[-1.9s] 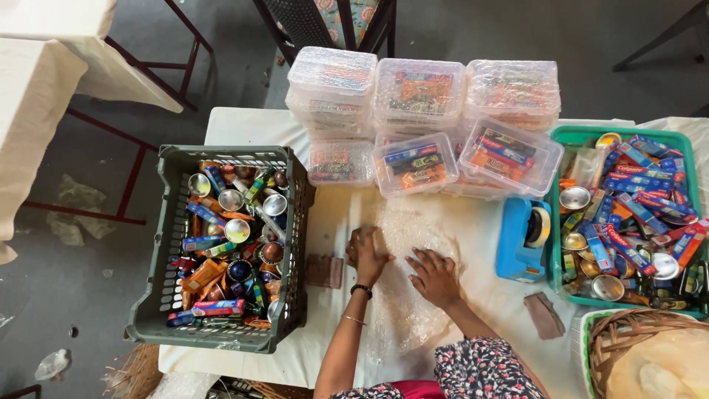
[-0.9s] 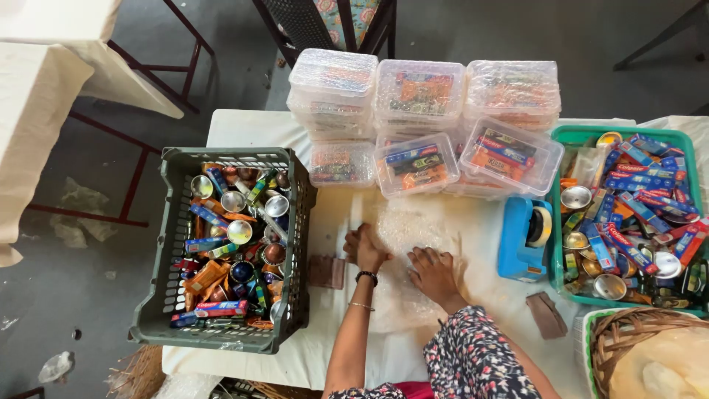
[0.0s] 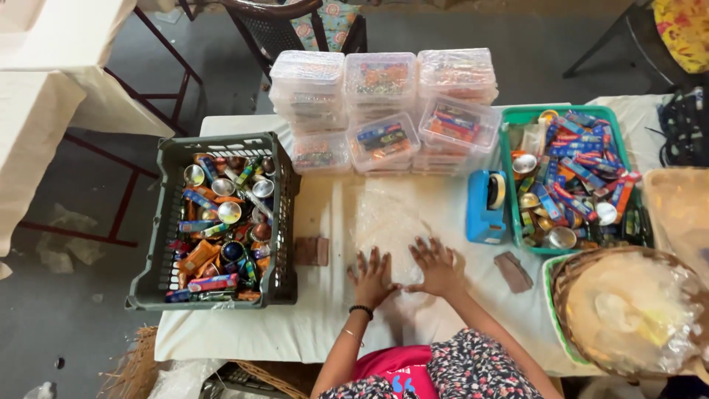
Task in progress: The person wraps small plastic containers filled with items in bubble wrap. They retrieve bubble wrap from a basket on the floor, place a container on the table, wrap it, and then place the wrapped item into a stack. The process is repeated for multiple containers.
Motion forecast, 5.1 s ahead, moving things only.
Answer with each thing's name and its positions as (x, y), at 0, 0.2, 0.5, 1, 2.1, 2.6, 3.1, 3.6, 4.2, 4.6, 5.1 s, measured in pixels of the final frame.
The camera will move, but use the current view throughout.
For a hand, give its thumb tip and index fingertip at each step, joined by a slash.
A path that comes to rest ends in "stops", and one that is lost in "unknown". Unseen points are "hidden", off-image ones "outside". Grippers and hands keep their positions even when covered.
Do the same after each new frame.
bubble wrap sheet: (393, 238) (387, 242) (382, 254) (385, 254) (385, 254) (385, 254) (390, 257) (391, 252) (396, 250) (393, 253) (392, 240)
small clear plastic container of toiletries: (459, 124) (459, 124) (459, 124) (457, 124) (395, 253) (390, 254) (394, 255) (394, 255) (398, 257) (390, 254) (390, 254)
left hand: (400, 286)/(386, 253) (402, 293)/(381, 249) (422, 293)/(410, 267) (420, 324)/(414, 295) (425, 315)/(425, 295) (390, 334)/(392, 306) (381, 273)/(388, 234) (380, 276)/(384, 232) (382, 277)/(384, 235) (365, 329)/(361, 297) (354, 261)/(354, 257)
right hand: (405, 288)/(410, 246) (419, 302)/(426, 252) (429, 254)/(441, 224) (475, 152)/(477, 133) (413, 235)/(412, 234) (443, 301)/(422, 293) (419, 276)/(424, 274) (425, 277)/(423, 264) (447, 278)/(443, 275) (432, 318)/(419, 298) (438, 260)/(439, 261)

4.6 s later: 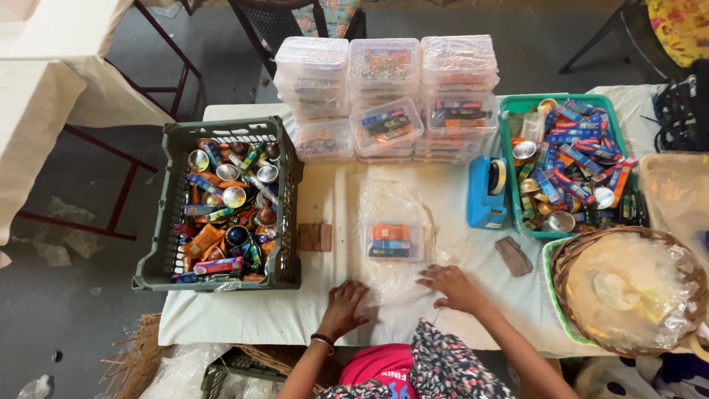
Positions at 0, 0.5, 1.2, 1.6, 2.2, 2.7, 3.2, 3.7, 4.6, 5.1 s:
bubble wrap sheet: (395, 241) (395, 228) (390, 226) (390, 227) (392, 231) (390, 237) (386, 239) (391, 236) (398, 234) (386, 236)
left hand: (369, 316)/(364, 284) (357, 248)/(357, 244) (360, 228)/(361, 227) (370, 241)/(368, 235) (386, 253)/(385, 231) (326, 225)/(321, 225) (353, 252)/(341, 246) (379, 265)/(385, 244) (376, 275)/(384, 250) (377, 278)/(382, 252)
right hand: (435, 304)/(422, 284) (440, 247)/(441, 248) (405, 240)/(406, 230) (406, 227)/(413, 221) (401, 225)/(396, 221) (411, 246)/(394, 241) (411, 244)/(394, 241) (429, 263)/(415, 250) (496, 212)/(494, 214) (411, 251)/(415, 254)

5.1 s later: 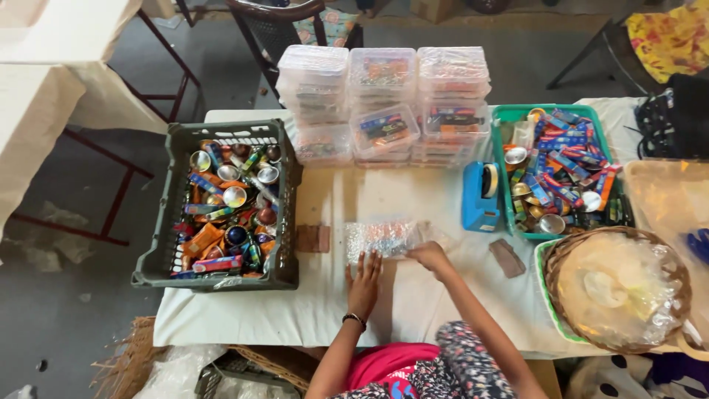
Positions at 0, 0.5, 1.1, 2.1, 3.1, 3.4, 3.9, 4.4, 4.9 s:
bubble wrap sheet: (383, 238) (385, 240) (378, 246) (407, 232) (407, 238) (406, 238) (410, 238) (404, 235) (404, 236)
small clear plastic container of toiletries: (383, 238) (385, 240) (377, 247) (408, 238) (409, 241) (408, 242) (411, 244) (405, 242) (404, 242)
left hand: (374, 280)/(379, 254) (374, 279)/(379, 253) (379, 266)/(373, 266) (398, 221)/(390, 215) (399, 211)/(381, 204) (389, 223)/(384, 220) (394, 227)/(391, 218) (394, 228)/(373, 212) (395, 229)/(401, 219)
right hand: (408, 253)/(412, 256) (398, 248)/(406, 245) (383, 241)/(384, 219) (409, 226)/(414, 217) (407, 221)/(415, 220) (406, 223)/(414, 221) (406, 223)/(424, 214) (420, 226)/(429, 220) (417, 228)/(419, 223)

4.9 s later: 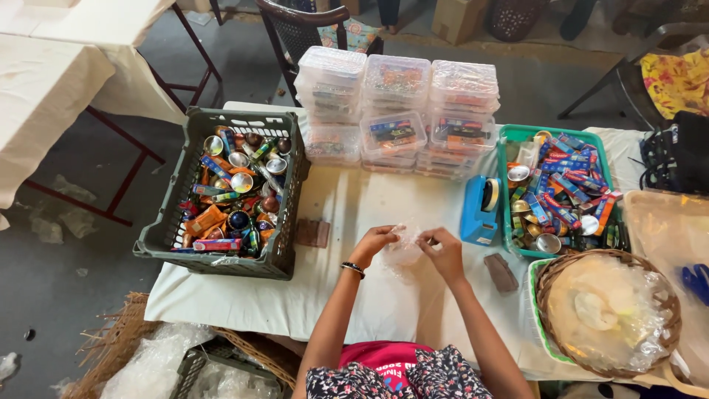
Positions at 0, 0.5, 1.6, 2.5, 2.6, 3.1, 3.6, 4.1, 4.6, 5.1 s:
bubble wrap sheet: (405, 246) (410, 245) (409, 242) (412, 245) (407, 241) (382, 230) (384, 237) (411, 213) (403, 214) (399, 224)
small clear plastic container of toiletries: (405, 250) (410, 249) (409, 242) (411, 247) (407, 244) (378, 228) (380, 236) (408, 218) (401, 222) (397, 228)
left hand: (397, 238)/(404, 229) (403, 249)/(407, 233) (399, 245)/(400, 233) (401, 252)/(403, 241) (398, 246)/(399, 234) (359, 231)/(359, 214) (365, 221)/(365, 212) (398, 211)/(382, 211) (388, 212)/(375, 199) (387, 211)/(386, 206)
right hand: (419, 239)/(421, 235) (421, 237)/(419, 230) (484, 232)/(487, 238) (414, 244)/(418, 256) (412, 245)/(421, 258) (429, 260)/(433, 273) (402, 262)/(399, 251) (416, 222)/(432, 206) (455, 204)/(445, 195) (419, 228)/(420, 223)

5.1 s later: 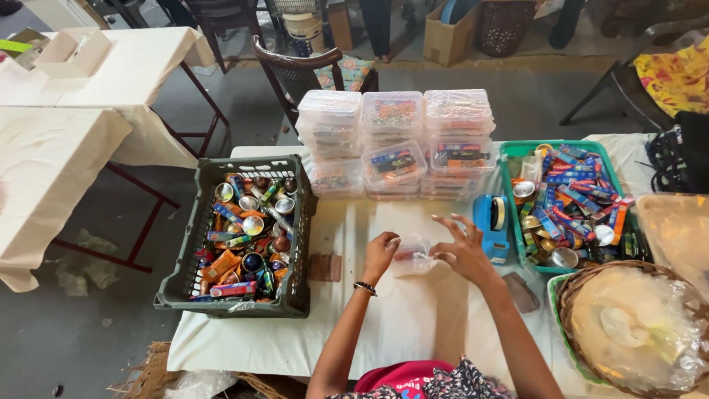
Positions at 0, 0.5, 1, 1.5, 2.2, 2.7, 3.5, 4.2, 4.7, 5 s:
left hand: (398, 240)/(397, 236) (416, 262)/(417, 239) (408, 259)/(403, 253) (403, 250)/(393, 244) (401, 245)/(401, 241) (397, 245)/(400, 239) (400, 256)/(400, 248) (402, 263)/(406, 253) (397, 261)/(403, 249) (393, 258)/(401, 251)
right hand: (433, 258)/(433, 253) (429, 256)/(428, 252) (435, 255)/(437, 248) (422, 245)/(429, 230) (414, 243)/(424, 232) (411, 248)/(414, 241) (413, 249)/(409, 243) (502, 243)/(511, 236) (505, 237)/(505, 240) (497, 258)/(501, 262)

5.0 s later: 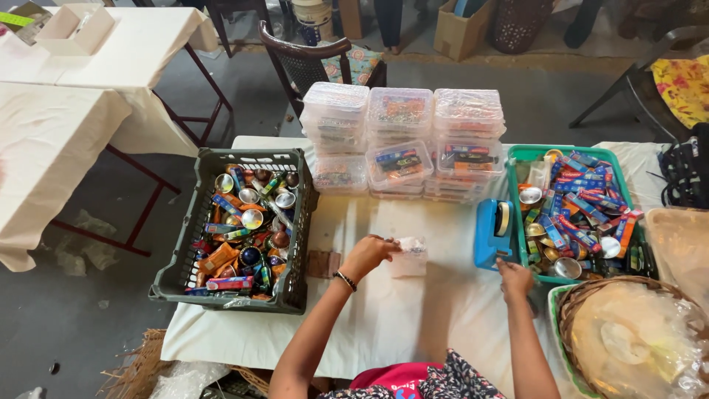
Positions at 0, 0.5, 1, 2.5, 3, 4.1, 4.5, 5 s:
bubble wrap sheet: (408, 256) (406, 255) (409, 243) (403, 257) (366, 199) (341, 152) stops
small clear plastic container of toiletries: (408, 258) (406, 257) (409, 244) (403, 257) (366, 199) (341, 152) stops
small clear plastic container of toiletries: (399, 162) (399, 162) (399, 162) (399, 162) (399, 162) (399, 162) (399, 162) (414, 163)
left hand: (391, 257)/(400, 250) (390, 251)/(397, 244) (389, 243)/(392, 239) (391, 269)/(385, 249) (350, 279)/(334, 262) (311, 87)/(297, 96) (304, 95)/(317, 112) (299, 94)/(295, 90)
right hand: (497, 260)/(500, 265) (414, 276)/(419, 271) (394, 249)/(398, 245) (415, 243)/(411, 223) (374, 215)/(387, 194) (331, 177)/(321, 164) (327, 184)/(318, 170) (364, 191)/(367, 171)

